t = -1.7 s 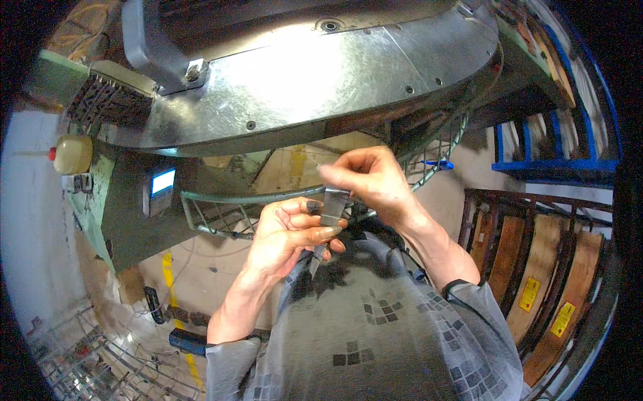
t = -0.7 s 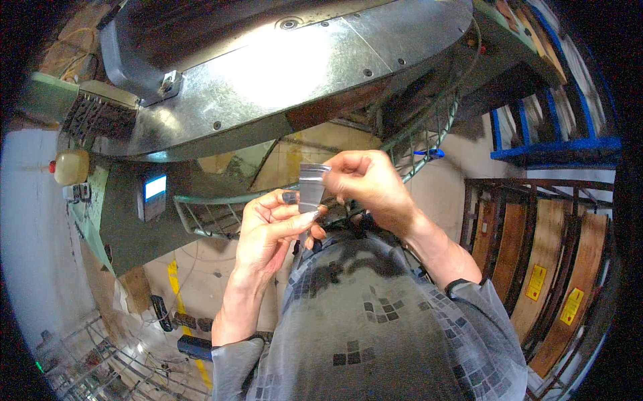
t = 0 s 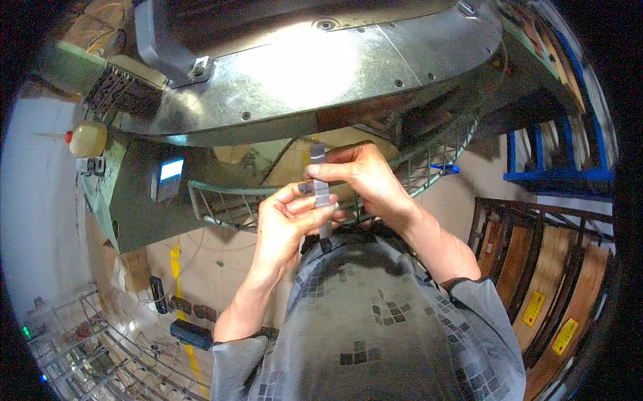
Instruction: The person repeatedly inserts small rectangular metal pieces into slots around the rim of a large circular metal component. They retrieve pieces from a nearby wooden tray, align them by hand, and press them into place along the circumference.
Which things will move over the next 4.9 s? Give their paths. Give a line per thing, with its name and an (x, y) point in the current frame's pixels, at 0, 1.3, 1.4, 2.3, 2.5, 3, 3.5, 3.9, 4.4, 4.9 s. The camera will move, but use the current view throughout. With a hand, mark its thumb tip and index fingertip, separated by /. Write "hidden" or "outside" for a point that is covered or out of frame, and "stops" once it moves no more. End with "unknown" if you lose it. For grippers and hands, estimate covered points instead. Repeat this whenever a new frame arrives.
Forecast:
bundle of thin metal needles: (321, 192) (391, 225) (406, 230) (438, 247) (434, 246) (437, 244) (377, 159) (319, 67) (335, 74) (334, 81)
small batch of thin metal needles: hidden hidden hidden hidden hidden hidden hidden hidden (367, 69) outside
left hand: (327, 207)/(320, 188) (391, 246)/(389, 222) (406, 250)/(404, 226) (439, 267)/(435, 242) (434, 262)/(430, 237) (419, 254)/(422, 239) (404, 195)/(385, 170) (341, 100)/(316, 66) (334, 116)/(344, 77) outside
right hand: (315, 174)/(313, 177) (395, 202)/(387, 195) (412, 207)/(403, 199) (444, 222)/(436, 217) (443, 221)/(434, 215) (488, 221)/(435, 233) (401, 229)/(399, 213) (343, 130)/(340, 121) (379, 91)/(378, 81) outside

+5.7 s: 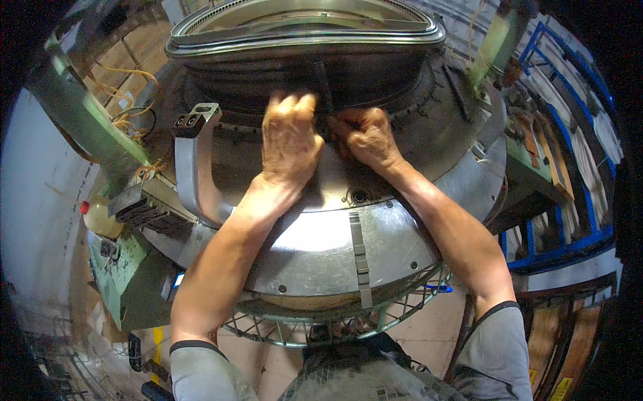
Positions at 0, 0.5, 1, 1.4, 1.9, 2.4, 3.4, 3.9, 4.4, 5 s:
left hand: (303, 136)/(307, 105) (318, 132)/(320, 104) (319, 134)/(321, 102) (318, 133)/(321, 104) (320, 134)/(323, 105) (320, 131)/(324, 106) (306, 103)/(305, 90) (311, 132)/(315, 114) (315, 131)/(316, 113) (317, 134)/(318, 114)

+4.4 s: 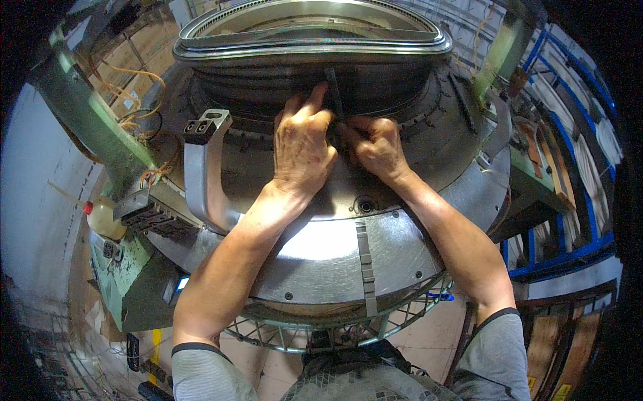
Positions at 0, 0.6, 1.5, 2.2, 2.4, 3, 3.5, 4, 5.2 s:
left hand: (323, 139)/(325, 121) (325, 142)/(326, 122) (320, 142)/(329, 123) (320, 142)/(328, 123) (324, 140)/(327, 126) (322, 142)/(329, 128) (324, 144)/(328, 128) (321, 143)/(329, 130) (322, 145)/(330, 134)

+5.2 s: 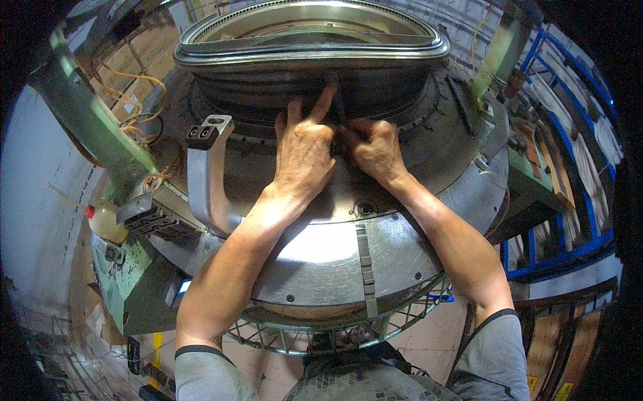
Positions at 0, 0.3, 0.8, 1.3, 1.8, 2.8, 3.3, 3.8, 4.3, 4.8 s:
small batch of thin metal needles: (339, 100) (338, 100) (333, 105) (332, 123) (333, 96) (326, 96) (326, 95) hidden hidden hidden
left hand: (322, 149)/(330, 138) (321, 151)/(330, 139) (313, 132)/(313, 134) (310, 141)/(306, 146) (304, 119)/(305, 123) (300, 123)/(302, 126) (301, 127)/(309, 122) (312, 139)/(334, 124) (334, 218)/(358, 195) (354, 292)/(371, 279)
right hand: (343, 130)/(344, 129) (345, 131)/(344, 129) (345, 144)/(346, 143) (343, 152)/(344, 151) (329, 102)/(333, 104) (325, 102)/(329, 102) (334, 97)/(323, 93) (369, 108)/(365, 114) (391, 294)/(387, 281) (387, 294)/(391, 278)

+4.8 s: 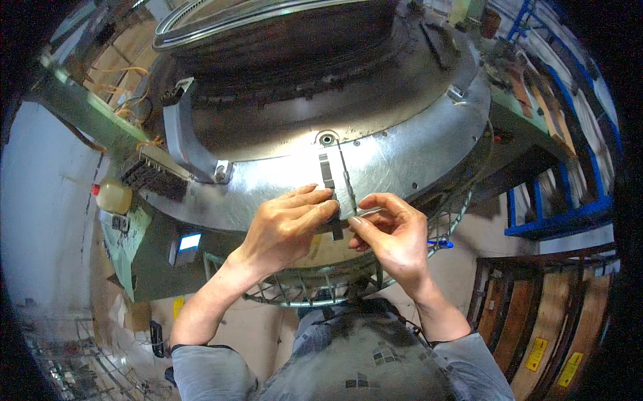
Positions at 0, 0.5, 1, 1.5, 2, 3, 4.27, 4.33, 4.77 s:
small batch of thin metal needles: (348, 182) (295, 73) (299, 63) (305, 60) (305, 59) (306, 60) (306, 62) (306, 59) (303, 48)
left hand: (320, 218)/(331, 202) (297, 71)/(288, 65) (294, 71)/(296, 68) (303, 101)/(303, 77) (302, 99)/(303, 75) (302, 102)/(303, 81) (293, 88)/(293, 82) (291, 85)/(291, 75) (285, 73)/(284, 77)
right hand: (354, 220)/(359, 204) (314, 105)/(316, 101) (318, 91)/(314, 94) (323, 88)/(317, 85) (318, 82)/(316, 81) (327, 87)/(322, 85) (318, 97)/(329, 98) (313, 90)/(325, 91) (303, 53)/(314, 54)

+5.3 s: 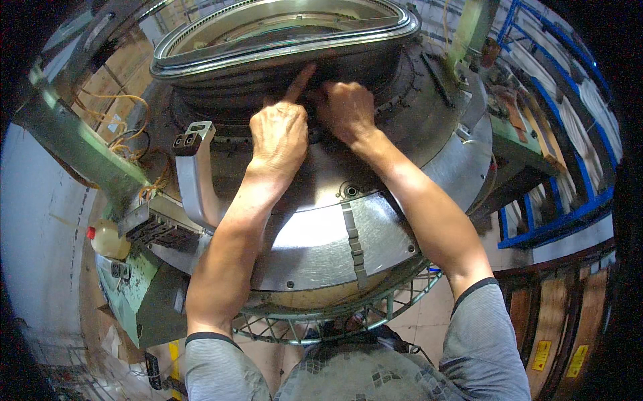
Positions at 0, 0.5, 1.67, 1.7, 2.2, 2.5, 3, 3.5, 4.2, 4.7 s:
bundle of thin metal needles: (355, 245) (355, 245) (355, 245) (355, 245) (331, 158) (321, 106) (328, 100) stops
left hand: (295, 119)/(301, 73) (292, 118)/(301, 66) (331, 128)/(339, 108) (336, 131)/(342, 113) (321, 148)/(320, 142) (327, 110)/(322, 101) (306, 103)/(313, 101) (295, 102)/(301, 86) (307, 112)/(317, 108) (306, 117)/(318, 111)
right hand: (313, 99)/(324, 100) (318, 98)/(332, 101) (367, 275)/(381, 259) (360, 276)/(375, 258) (356, 206)/(353, 183) (344, 142)/(333, 127) (335, 126)/(335, 131) (339, 122)/(343, 132) (340, 120)/(342, 129) (344, 124)/(341, 128)

